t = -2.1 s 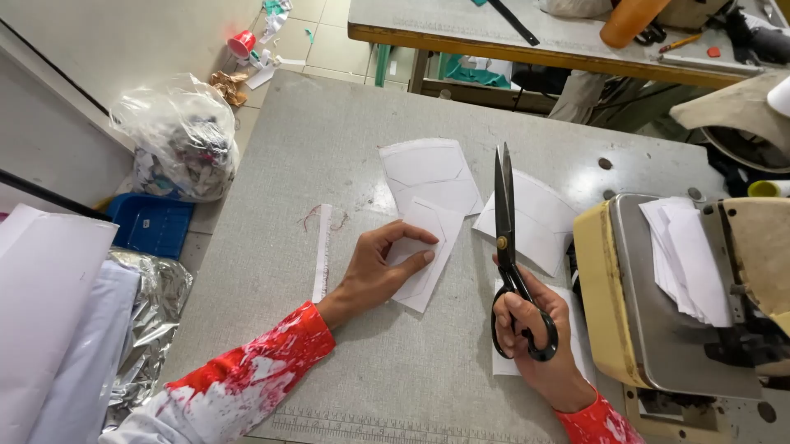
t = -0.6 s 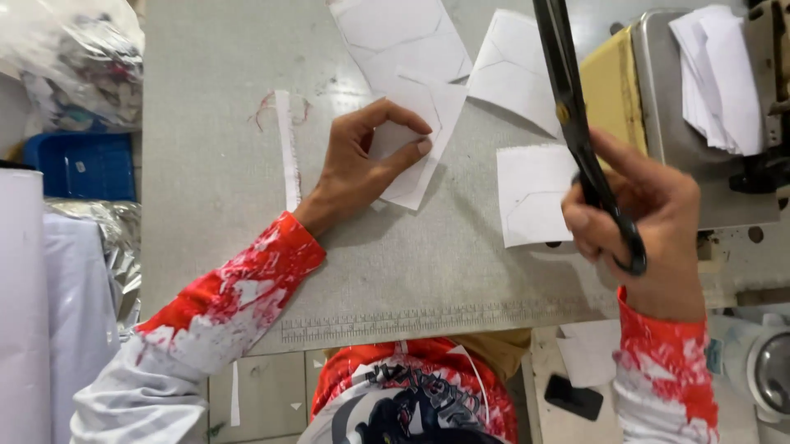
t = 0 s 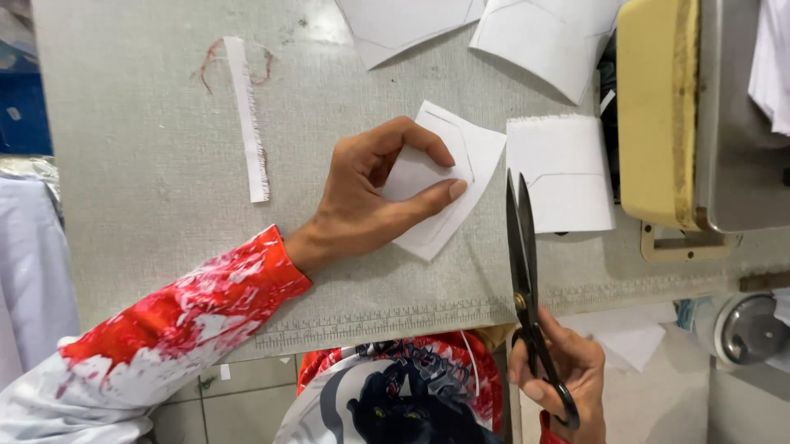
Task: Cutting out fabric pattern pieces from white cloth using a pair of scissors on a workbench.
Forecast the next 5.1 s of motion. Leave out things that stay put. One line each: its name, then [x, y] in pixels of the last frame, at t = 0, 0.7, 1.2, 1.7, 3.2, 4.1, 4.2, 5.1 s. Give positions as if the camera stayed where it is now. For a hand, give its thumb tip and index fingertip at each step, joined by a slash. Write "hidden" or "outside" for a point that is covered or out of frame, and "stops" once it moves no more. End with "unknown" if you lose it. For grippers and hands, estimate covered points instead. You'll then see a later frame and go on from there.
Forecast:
black tailor's scissors: [526, 308] [503, 327] [494, 319] [490, 317] [488, 320] [487, 321] [487, 321] [485, 313]
white fabric pattern piece with pencil outline: [442, 180] [455, 202] [458, 219] [455, 216] [453, 216] [452, 216] [452, 218] [454, 227]
left hand: [461, 186]/[444, 164] [469, 208]/[452, 202] [473, 228]/[462, 223] [474, 223]/[461, 218] [471, 224]/[456, 224] [471, 222]/[455, 224] [470, 223]/[456, 223] [472, 232]/[461, 233]
right hand: [526, 383]/[540, 305] [510, 421]/[514, 327] [494, 414]/[505, 320] [484, 407]/[501, 316] [467, 382]/[499, 320] [466, 378]/[494, 324] [465, 378]/[494, 323] [464, 381]/[495, 316]

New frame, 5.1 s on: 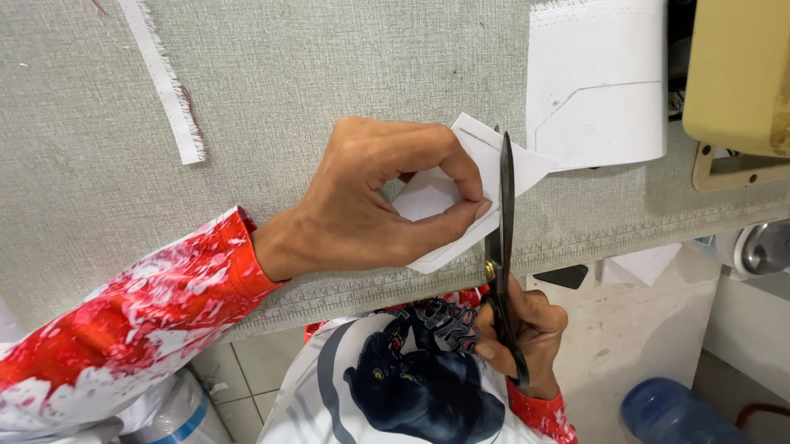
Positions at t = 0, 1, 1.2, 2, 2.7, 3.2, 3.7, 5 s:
black tailor's scissors: [499, 271] [521, 275] [521, 280] [508, 284] [508, 284] [509, 286] stops
white fabric pattern piece with pencil outline: [459, 191] [444, 199] [443, 204] [410, 234] [407, 234] stops
left hand: [484, 197]/[470, 201] [489, 181]/[451, 85] [488, 168]/[493, 160] [466, 194]/[389, 201] [460, 192]/[386, 198] [461, 193]/[385, 198] [462, 192]/[379, 195] [456, 197]/[381, 194]
right hand: [475, 345]/[511, 275] [505, 345]/[537, 284] [508, 354]/[536, 287] [504, 361]/[524, 284] [503, 357]/[523, 283] [492, 345]/[520, 286] stops

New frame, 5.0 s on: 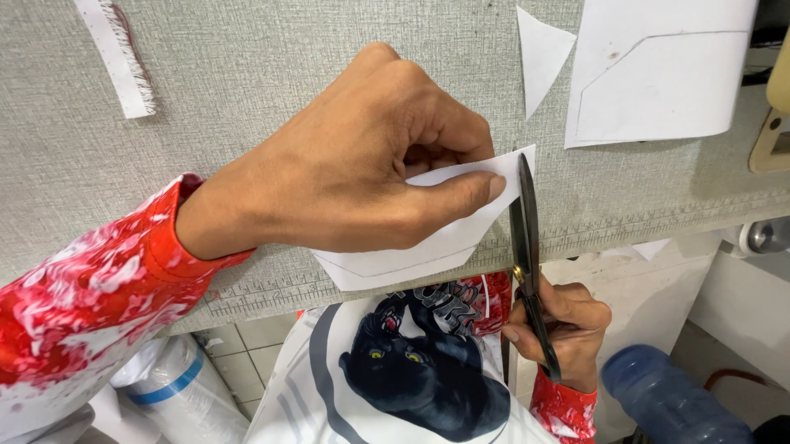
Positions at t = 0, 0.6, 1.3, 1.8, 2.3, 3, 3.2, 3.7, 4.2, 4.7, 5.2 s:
black tailor's scissors: [527, 274] [526, 275] [525, 269] [532, 259] [530, 258] [522, 255] [524, 256] [523, 257] [528, 256] stops
white fabric pattern piece with pencil outline: [420, 229] [419, 230] [408, 240] [490, 190] [517, 76] [487, 64] outside [457, 39] [423, 57] stops
left hand: [488, 181]/[393, 175] [486, 185]/[392, 174] [483, 191]/[394, 184] [529, 152]/[504, 125] [491, 25]/outside [520, 95]/outside [453, 19]/[417, 7] [492, 66]/[448, 46] [330, 50]/[477, 133] [302, 41]/[476, 130] [301, 44]/[475, 131]
right hand: [500, 329]/[534, 271] [499, 329]/[535, 274] [493, 324]/[533, 268] [502, 318]/[545, 265] [501, 328]/[544, 266] [498, 324]/[538, 261] [515, 345]/[544, 261] [514, 343]/[543, 257] [512, 338]/[548, 259] stops

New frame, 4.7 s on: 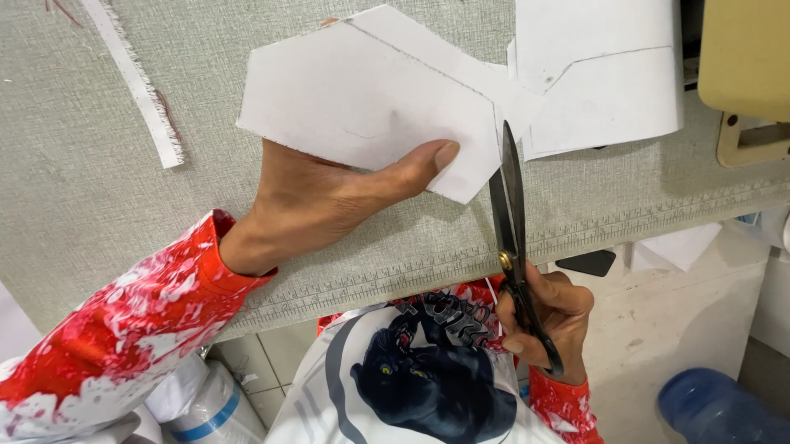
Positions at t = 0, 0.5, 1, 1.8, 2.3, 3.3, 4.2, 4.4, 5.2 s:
black tailor's scissors: [513, 263] [515, 264] [515, 267] [514, 267] [510, 262] [508, 262] [506, 259] [509, 258] [500, 273]
white fabric pattern piece with pencil outline: [385, 101] [386, 102] [388, 106] [388, 106] [378, 110] [383, 121] [390, 145] [371, 110] [386, 123]
left hand: [293, 96]/[438, 151] [291, 98]/[439, 152] [289, 100]/[442, 156] [308, 102]/[440, 153] [444, 151]/[378, 53] [452, 165]/[389, 84] [442, 196]/[410, 97] [439, 166]/[417, 85] [432, 186]/[433, 137]
right hand: [504, 342]/[531, 264] [503, 342]/[532, 264] [494, 328]/[528, 268] [491, 326]/[525, 268] [490, 329]/[522, 267] [486, 334]/[522, 268] [475, 327]/[518, 265] [481, 329]/[521, 267] [491, 363]/[517, 275]

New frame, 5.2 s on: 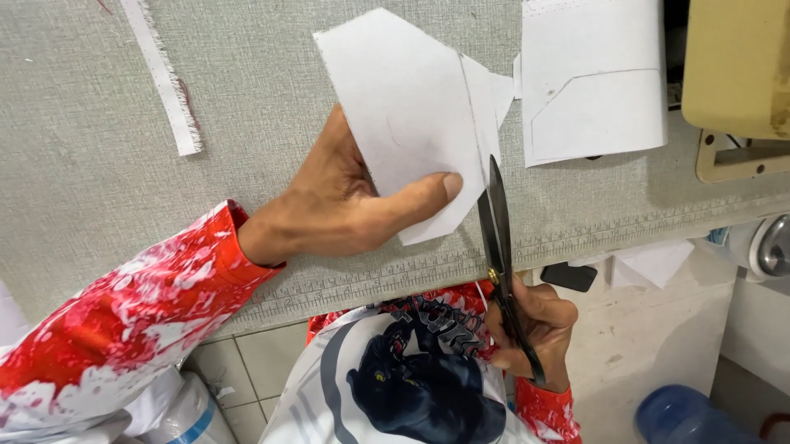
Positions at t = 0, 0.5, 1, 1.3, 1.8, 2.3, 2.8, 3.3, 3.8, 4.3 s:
left hand: [454, 182]/[455, 139] [456, 173]/[453, 144] [458, 175]/[448, 155] [459, 176]/[454, 147] [460, 177]/[451, 151] [459, 180]/[452, 146] [461, 179]/[452, 156] [462, 182]/[449, 164] [468, 176]/[452, 152] [467, 170]/[452, 146]
right hand: [491, 363]/[517, 278] [494, 360]/[518, 275] [491, 358]/[515, 275] [491, 358]/[514, 275] [491, 359]/[515, 275] [490, 358]/[515, 275] [488, 359]/[516, 275] [475, 336]/[509, 277] [481, 340]/[511, 275] [488, 349]/[514, 277]

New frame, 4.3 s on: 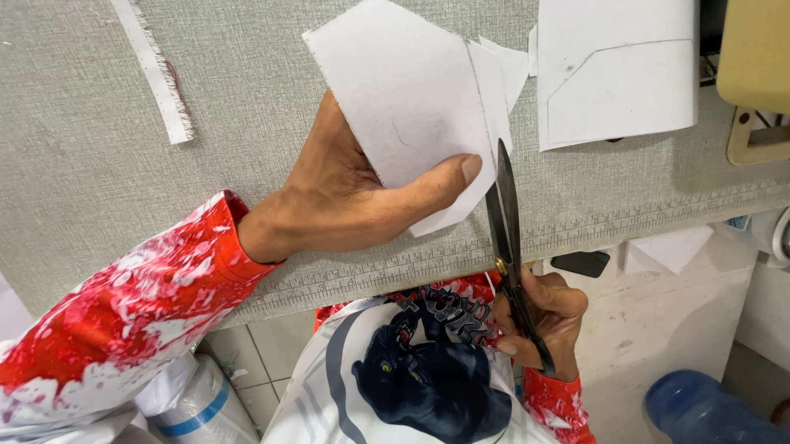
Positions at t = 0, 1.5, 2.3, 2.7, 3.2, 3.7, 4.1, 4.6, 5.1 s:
white fabric pattern piece with pencil outline: [415, 112] [417, 115] [417, 119] [422, 128] [422, 131] [419, 133] [425, 140] [425, 140] [430, 146]
left hand: [476, 159]/[459, 132] [478, 159]/[453, 144] [473, 165]/[458, 146] [478, 173]/[450, 177] [480, 182]/[454, 179] [481, 182]/[455, 183] [483, 191]/[456, 194] [483, 196]/[463, 189] [480, 206]/[472, 190]
right hand: [497, 341]/[525, 268] [487, 335]/[521, 270] [491, 330]/[522, 269] [486, 330]/[520, 267] [482, 328]/[515, 271] [482, 330]/[514, 271] [481, 331]/[517, 265] [475, 326]/[510, 267] [476, 324]/[512, 264]

